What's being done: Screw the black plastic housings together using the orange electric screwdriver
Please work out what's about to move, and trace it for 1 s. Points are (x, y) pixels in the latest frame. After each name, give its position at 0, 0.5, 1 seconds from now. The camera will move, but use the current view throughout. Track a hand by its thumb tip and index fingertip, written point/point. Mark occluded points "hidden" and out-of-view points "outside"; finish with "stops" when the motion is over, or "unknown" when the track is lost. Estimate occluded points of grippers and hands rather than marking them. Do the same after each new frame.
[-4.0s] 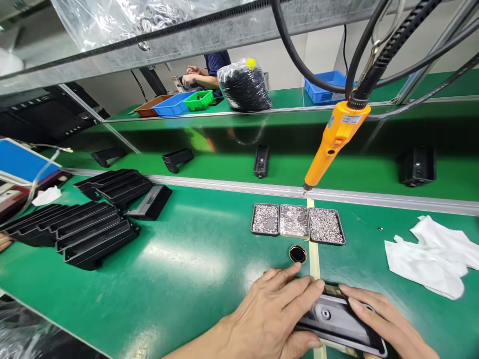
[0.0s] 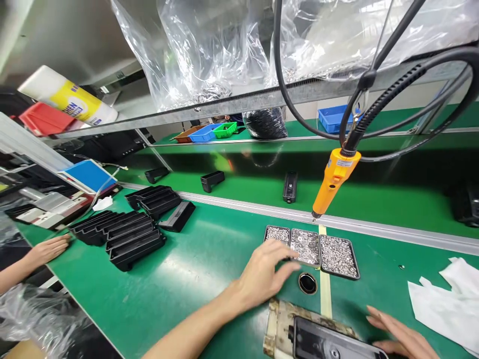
black plastic housing: (337, 345) (337, 345) outside
left hand: (300, 270)/(302, 263) (302, 242)/(303, 247) (321, 314)/(321, 316)

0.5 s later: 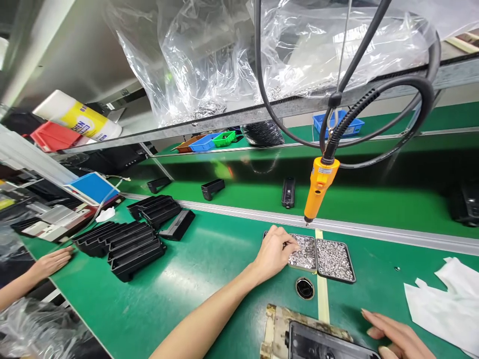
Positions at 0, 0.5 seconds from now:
black plastic housing: (332, 346) outside
left hand: (298, 245)/(299, 250) (313, 315)/(314, 317)

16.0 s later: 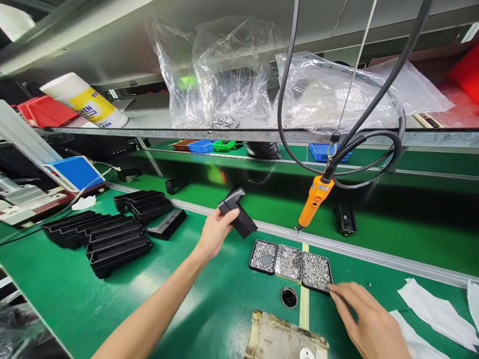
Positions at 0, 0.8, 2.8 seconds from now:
black plastic housing: (237, 212) (244, 257) (242, 257)
left hand: (237, 210)/(237, 206) (241, 258)/(242, 247) (247, 271)/(240, 251)
right hand: (335, 299)/(329, 290) (326, 316)/(324, 312) unknown

